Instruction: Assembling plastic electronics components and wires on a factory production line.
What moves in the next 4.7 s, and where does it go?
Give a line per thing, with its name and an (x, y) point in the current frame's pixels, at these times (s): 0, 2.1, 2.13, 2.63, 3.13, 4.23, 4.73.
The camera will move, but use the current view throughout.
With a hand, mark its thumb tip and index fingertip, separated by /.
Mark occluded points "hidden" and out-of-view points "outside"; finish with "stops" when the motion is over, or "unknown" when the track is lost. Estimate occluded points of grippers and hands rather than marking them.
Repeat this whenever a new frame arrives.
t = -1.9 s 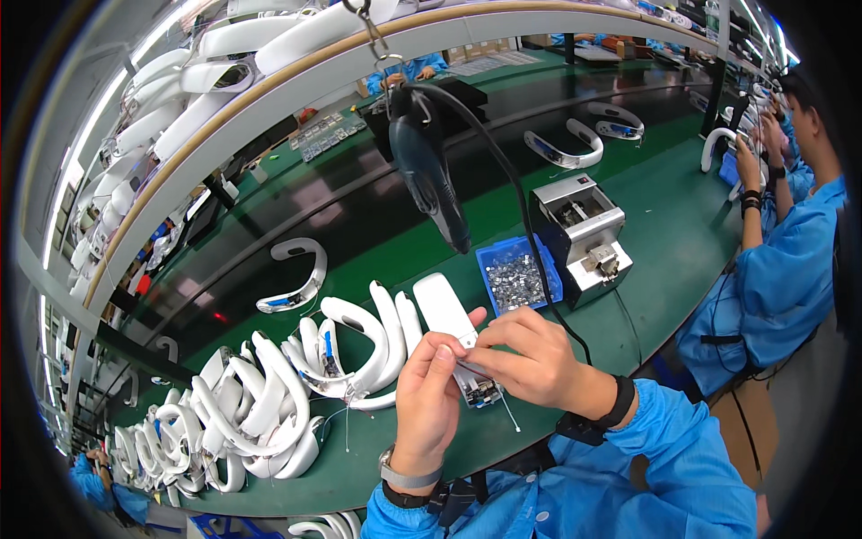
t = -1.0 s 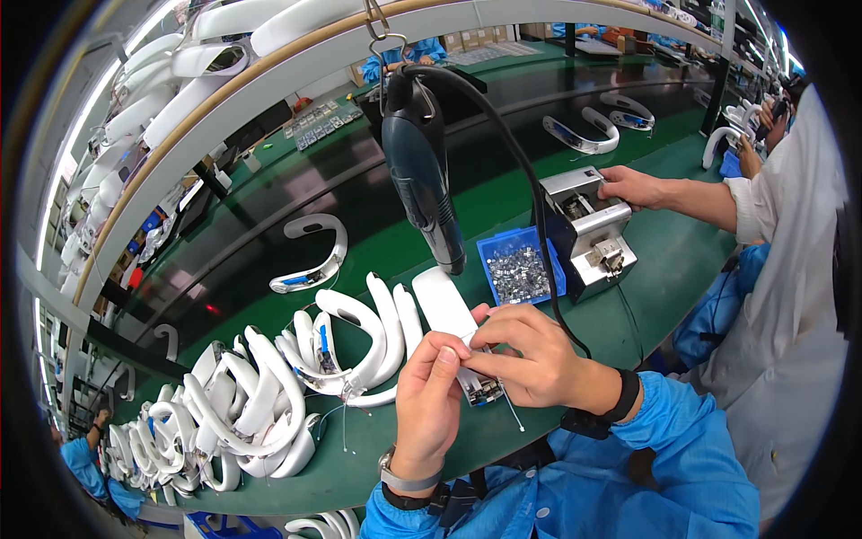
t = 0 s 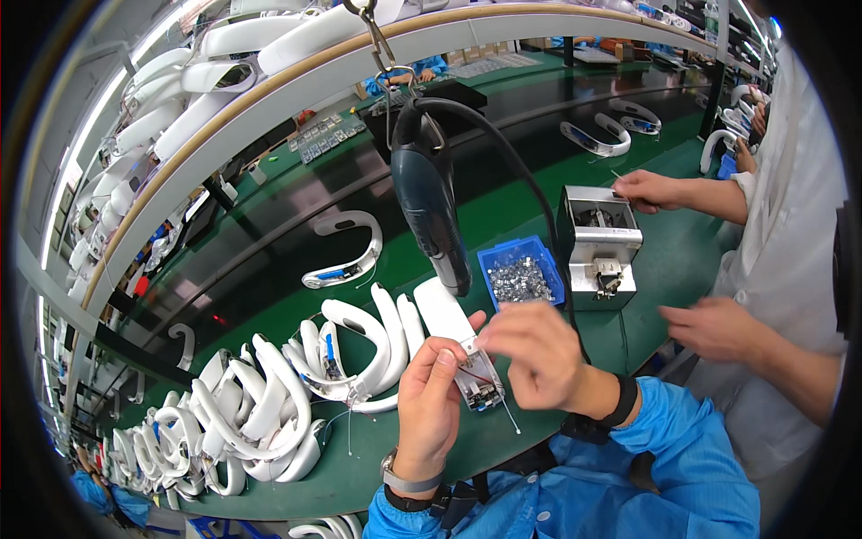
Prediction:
white curved neckband housing with wires: (454, 334) (447, 346) (446, 347) (452, 368) (456, 370) hidden (440, 328)
dark corded electric screwdriver: (428, 198) (480, 174) (469, 190) (449, 236) (450, 239) (355, 269) (475, 193)
left hand: (448, 348)/(463, 356) (452, 359)/(408, 308) (452, 359)/(410, 308) (446, 348)/(431, 312) (445, 345)/(436, 313) (431, 345)/(409, 314) (444, 343)/(417, 301)
right hand: (512, 354)/(488, 333) (429, 269)/(401, 151) (464, 258)/(389, 169) (517, 247)/(363, 232) (560, 214)/(373, 257) (490, 282)/(351, 263) (510, 216)/(474, 192)

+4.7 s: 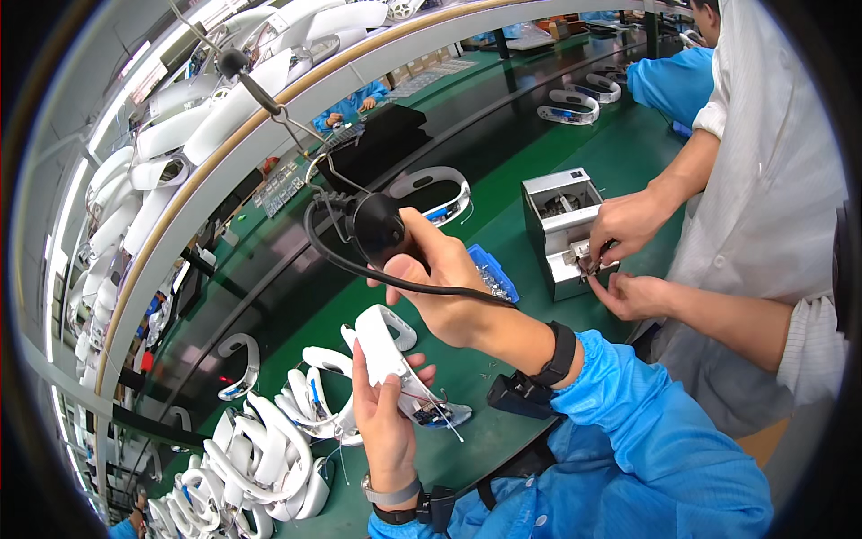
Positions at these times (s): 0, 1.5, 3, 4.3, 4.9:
dark corded electric screwdriver: (384, 236) (350, 236) (350, 236) (433, 243) (425, 229)
left hand: (394, 375)/(368, 340) (401, 372)/(418, 355) (420, 373)/(423, 360) (428, 373)/(426, 371) (425, 369)/(376, 336)
right hand: (384, 268)/(371, 241) (468, 305)/(470, 301) (420, 368)/(423, 365) (344, 331)/(349, 222) (331, 319)/(328, 217)

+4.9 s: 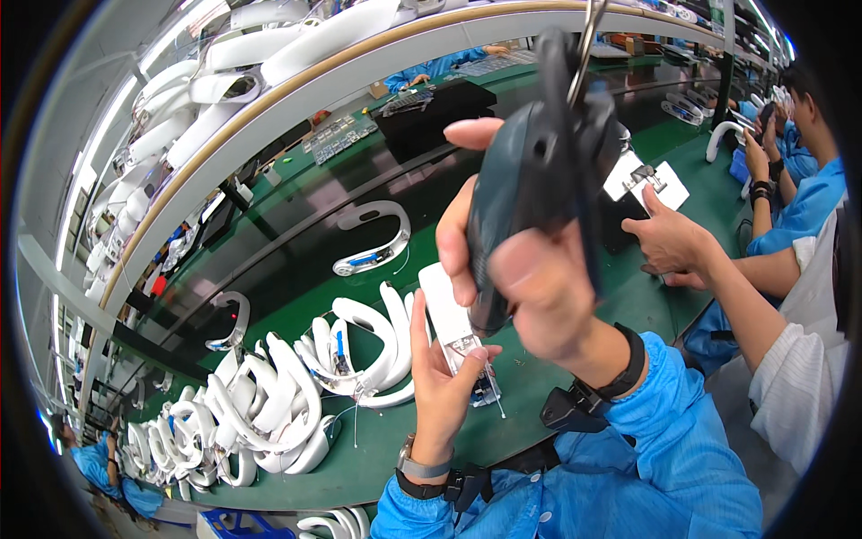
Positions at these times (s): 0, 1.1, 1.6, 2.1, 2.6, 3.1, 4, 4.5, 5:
white curved neckband housing with wires: (454, 323) (441, 325) (459, 354) (462, 324) (476, 328) (340, 234) (410, 219) (429, 212) (429, 212)
dark corded electric screwdriver: (528, 195) (500, 244) (430, 259) (484, 207) (451, 196) stops
white curved neckband housing with wires: (388, 248) (388, 248) (388, 248) (388, 248) (388, 248) (388, 248) (388, 248) (551, 113) (556, 105)
left hand: (477, 341)/(430, 298) (475, 343)/(461, 305) (476, 347)/(465, 316) (454, 341)/(476, 319) (460, 370)/(464, 350) (327, 302)/(328, 287) (368, 244)/(368, 238) (530, 186)/(520, 175) (522, 181)/(510, 180)
right hand: (453, 255)/(459, 151) (569, 244)/(421, 234) (475, 263)/(371, 265) (512, 192)/(430, 192) (511, 325)/(500, 321) (488, 302)/(484, 270) (489, 305)/(485, 297) (492, 313)/(485, 298) (497, 311)/(489, 297)

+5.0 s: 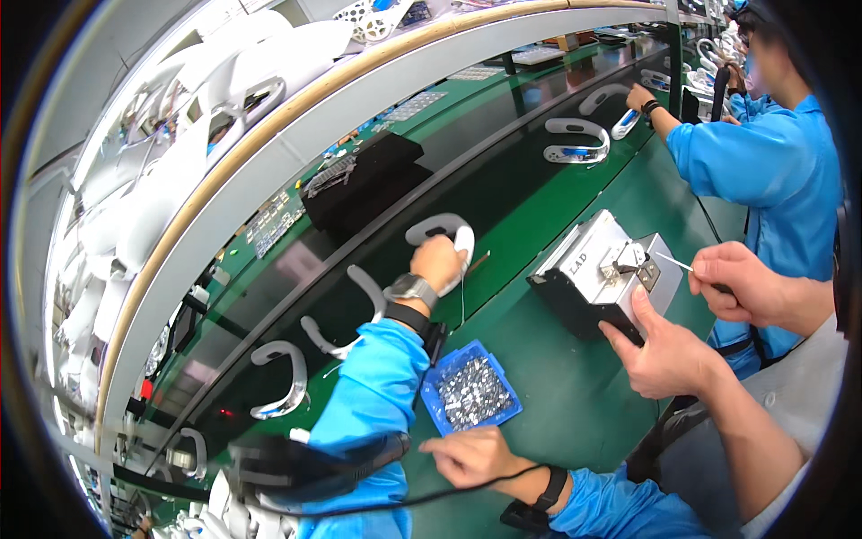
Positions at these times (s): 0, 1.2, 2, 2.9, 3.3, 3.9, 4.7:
white curved neckband housing with wires: (451, 236) outside (347, 538) (364, 529) (363, 529) (366, 529) (366, 535)
left hand: (469, 258)/(456, 257) (373, 517)/(383, 484) (382, 515)/(382, 481) (391, 519)/(385, 484) (390, 521)/(385, 483) (400, 517)/(396, 485) (396, 517)/(377, 476)
right hand: (445, 449)/(431, 442) (466, 403)/(466, 399) (402, 527)/(403, 523) (418, 535)/(402, 525) (419, 536)/(404, 527) (474, 468)/(475, 466) (507, 466)/(508, 460)

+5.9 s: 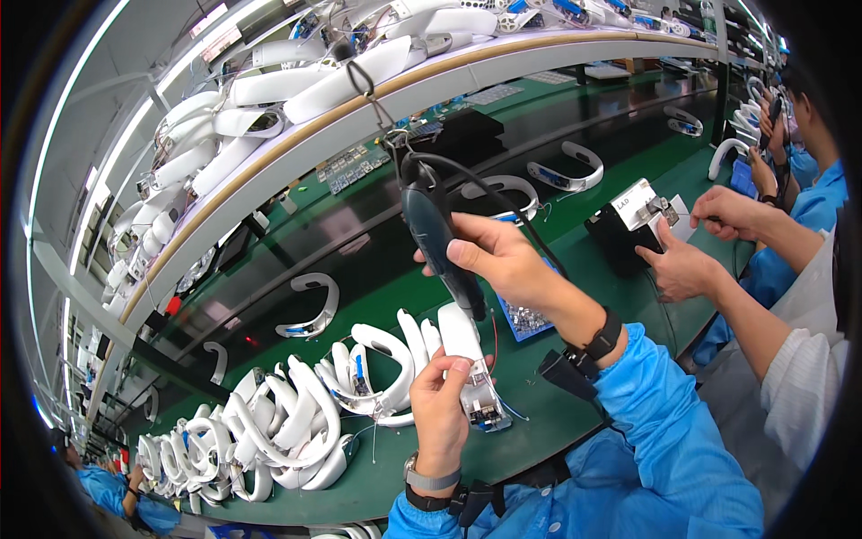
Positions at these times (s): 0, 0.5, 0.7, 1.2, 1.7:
dark corded electric screwdriver: (436, 236) (470, 191) (434, 219) (423, 228) (469, 276)
white curved neckband housing with wires: (466, 361) (469, 360) (478, 382) stops
left hand: (460, 360)/(469, 362) (471, 360)/(477, 358) (479, 364)/(479, 365) (474, 363)/(477, 359) (472, 378)/(437, 327)
right hand: (457, 248)/(430, 219) (412, 252)/(417, 151) (380, 276)/(390, 201) (366, 282)/(380, 207) (554, 246)/(402, 252)

